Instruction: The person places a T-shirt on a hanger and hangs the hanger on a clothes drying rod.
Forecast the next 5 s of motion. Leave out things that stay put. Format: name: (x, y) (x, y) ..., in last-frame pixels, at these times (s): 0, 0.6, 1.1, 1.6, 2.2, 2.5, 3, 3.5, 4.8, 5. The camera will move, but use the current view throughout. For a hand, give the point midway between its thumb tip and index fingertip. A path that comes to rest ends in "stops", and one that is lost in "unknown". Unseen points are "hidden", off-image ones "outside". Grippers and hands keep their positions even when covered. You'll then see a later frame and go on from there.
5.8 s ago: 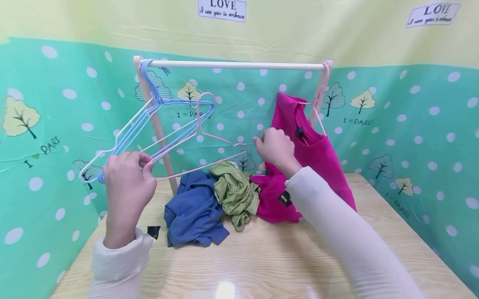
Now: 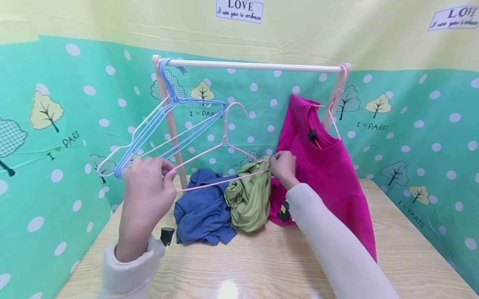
pink wire hanger: (223, 159) (228, 158) (229, 159) (227, 159) (230, 159) (231, 158) (232, 155) (231, 152) (236, 153) (238, 153)
left hand: (168, 174) (179, 176) (180, 175) (178, 175) (180, 174) (181, 173) (182, 171) (178, 170) (183, 168) (185, 168)
right hand: (272, 162) (271, 156) (265, 158) (265, 157) (267, 162) (261, 161) (247, 162) (274, 148) (264, 148) (263, 148)

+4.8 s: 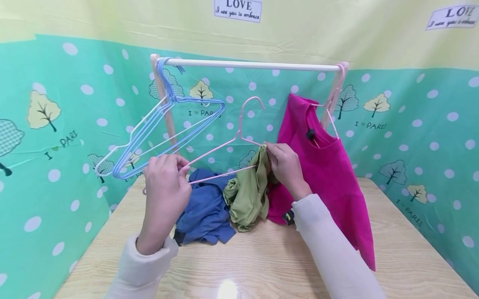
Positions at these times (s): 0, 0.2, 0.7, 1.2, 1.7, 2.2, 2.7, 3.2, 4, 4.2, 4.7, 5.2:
pink wire hanger: (234, 153) (237, 153) (238, 155) (238, 154) (243, 154) (246, 152) (248, 152) (246, 154) (255, 156) (260, 154) (266, 150) (272, 147)
left hand: (182, 168) (183, 168) (188, 169) (189, 169) (196, 168) (218, 167) (240, 177) (247, 187) (247, 196) (250, 198) (234, 194) (231, 195)
right hand: (263, 147) (261, 147) (254, 146) (256, 145) (252, 145) (257, 145) (256, 147) (255, 153) (265, 154) (270, 153) (275, 151) (281, 149)

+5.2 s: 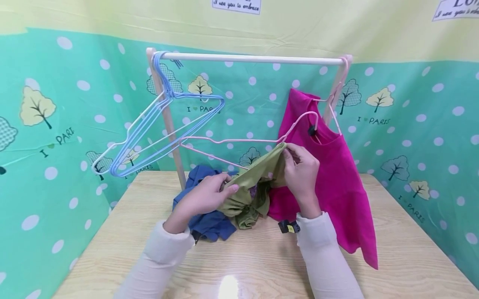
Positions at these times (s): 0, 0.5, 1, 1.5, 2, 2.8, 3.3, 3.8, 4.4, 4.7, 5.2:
pink wire hanger: (272, 144) (271, 145) (271, 144) (275, 146) (272, 149) (262, 152) (276, 144) (277, 144) (267, 148) (258, 153) (257, 153)
olive green T-shirt: (251, 183) (243, 181) (235, 178) (233, 178) (233, 181) (236, 185) (237, 174) (233, 173) (227, 182) (228, 187) (230, 189)
left hand: (231, 193) (209, 191) (193, 172) (183, 166) (189, 172) (209, 172) (185, 156) (170, 150) (180, 158) (190, 163) (195, 165)
right hand: (282, 146) (280, 147) (280, 147) (283, 148) (280, 150) (272, 154) (284, 148) (287, 147) (278, 150) (270, 151) (266, 151)

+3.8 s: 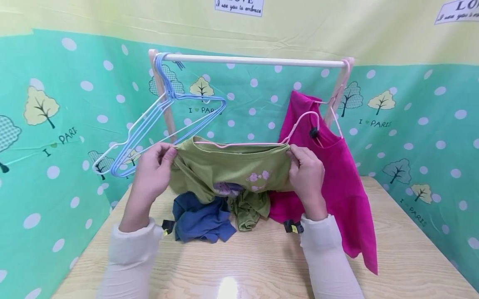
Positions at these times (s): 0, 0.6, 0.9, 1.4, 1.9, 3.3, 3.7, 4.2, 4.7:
pink wire hanger: (278, 145) (268, 150) (259, 154) (257, 154) (253, 157) (229, 147) (226, 145) (224, 143) (228, 145)
olive green T-shirt: (234, 174) (228, 183) (228, 188) (231, 190) (232, 191) (224, 182) (224, 181) (227, 180) (229, 181)
left hand: (171, 150) (181, 159) (191, 164) (196, 166) (203, 165) (180, 150) (178, 148) (177, 148) (181, 149)
right hand: (287, 149) (279, 151) (271, 153) (267, 153) (261, 156) (271, 155) (277, 155) (283, 150) (281, 153)

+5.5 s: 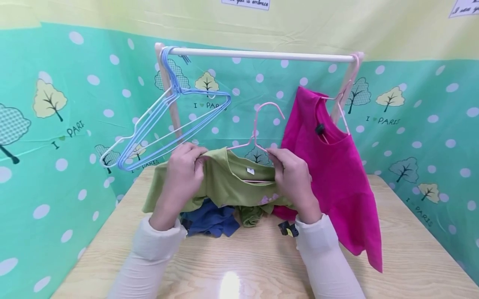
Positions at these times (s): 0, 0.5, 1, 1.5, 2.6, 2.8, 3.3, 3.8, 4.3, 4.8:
pink wire hanger: (253, 153) (255, 153) (264, 149) (271, 146) (263, 149) (259, 151) (263, 150) (260, 152) (260, 149) (256, 149)
left hand: (204, 155) (198, 165) (181, 157) (161, 157) (195, 163) (201, 164) (198, 163) (206, 164) (203, 161) (200, 161)
right hand: (265, 154) (270, 152) (280, 149) (286, 146) (279, 149) (276, 150) (280, 149) (276, 149) (274, 147) (268, 149)

